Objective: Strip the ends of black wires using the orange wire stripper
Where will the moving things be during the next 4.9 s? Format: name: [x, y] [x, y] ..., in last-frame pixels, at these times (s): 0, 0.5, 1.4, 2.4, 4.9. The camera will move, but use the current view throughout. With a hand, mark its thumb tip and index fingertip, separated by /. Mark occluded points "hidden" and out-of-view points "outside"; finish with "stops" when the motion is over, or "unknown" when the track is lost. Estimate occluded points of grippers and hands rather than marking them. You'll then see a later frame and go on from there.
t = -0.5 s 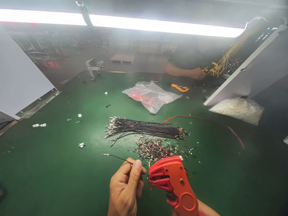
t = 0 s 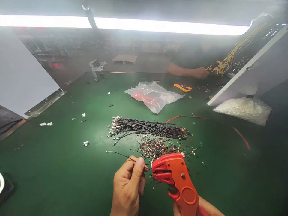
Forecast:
orange and red wire stripper: hidden [185, 175] [189, 177] [178, 187] hidden
single black wire: [128, 157] [122, 157] [132, 152] [129, 154] [129, 155]
left hand: [143, 156]/[145, 172] [137, 156]/[142, 172] [135, 149]/[137, 157] [135, 150]/[138, 156] [137, 150]/[136, 165]

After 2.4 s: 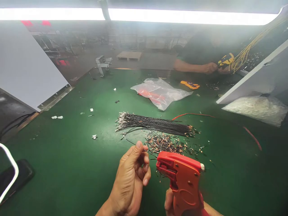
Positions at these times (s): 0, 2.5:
left hand: [146, 143]/[147, 149] [147, 143]/[145, 158]

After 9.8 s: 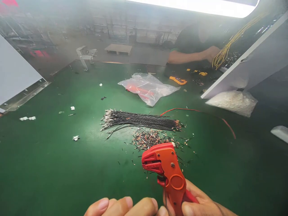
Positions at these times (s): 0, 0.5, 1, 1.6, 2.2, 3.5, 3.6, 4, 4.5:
orange and red wire stripper: [173, 172] [173, 170] [183, 158] [194, 165] [180, 162] [201, 178] [209, 159] [178, 209] [194, 202]
single black wire: hidden hidden hidden [144, 167] [113, 139] [138, 142] [133, 141] [129, 143] [128, 141]
right hand: outside [185, 209]/[177, 212] [192, 192]/[174, 190] [207, 215]/[169, 181] outside/[165, 193] outside/[191, 203] [215, 209]/[190, 181] outside outside

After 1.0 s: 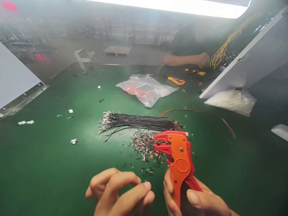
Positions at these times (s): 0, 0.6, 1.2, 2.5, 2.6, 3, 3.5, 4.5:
orange and red wire stripper: [180, 160] [191, 168] [177, 166] [199, 181] [207, 162] [176, 214] [193, 206] [167, 169]
single black wire: hidden [141, 171] [109, 143] [135, 145] [130, 144] [125, 146] stops
right hand: [190, 196]/[172, 194] outside/[166, 185] outside/[162, 197] outside/[189, 207] [213, 214]/[187, 185] outside outside outside/[150, 193]

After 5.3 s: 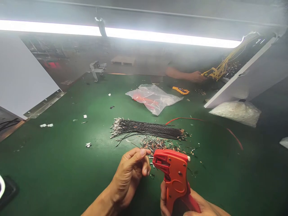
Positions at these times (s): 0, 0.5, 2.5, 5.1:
single black wire: [140, 149] [136, 148] [138, 154] [135, 154]
left hand: [145, 148]/[150, 154] [145, 148]/[145, 157] [148, 150]/[147, 163] [147, 150]/[141, 168]
right hand: outside/[165, 203] outside/[167, 207] outside/[176, 213] unknown

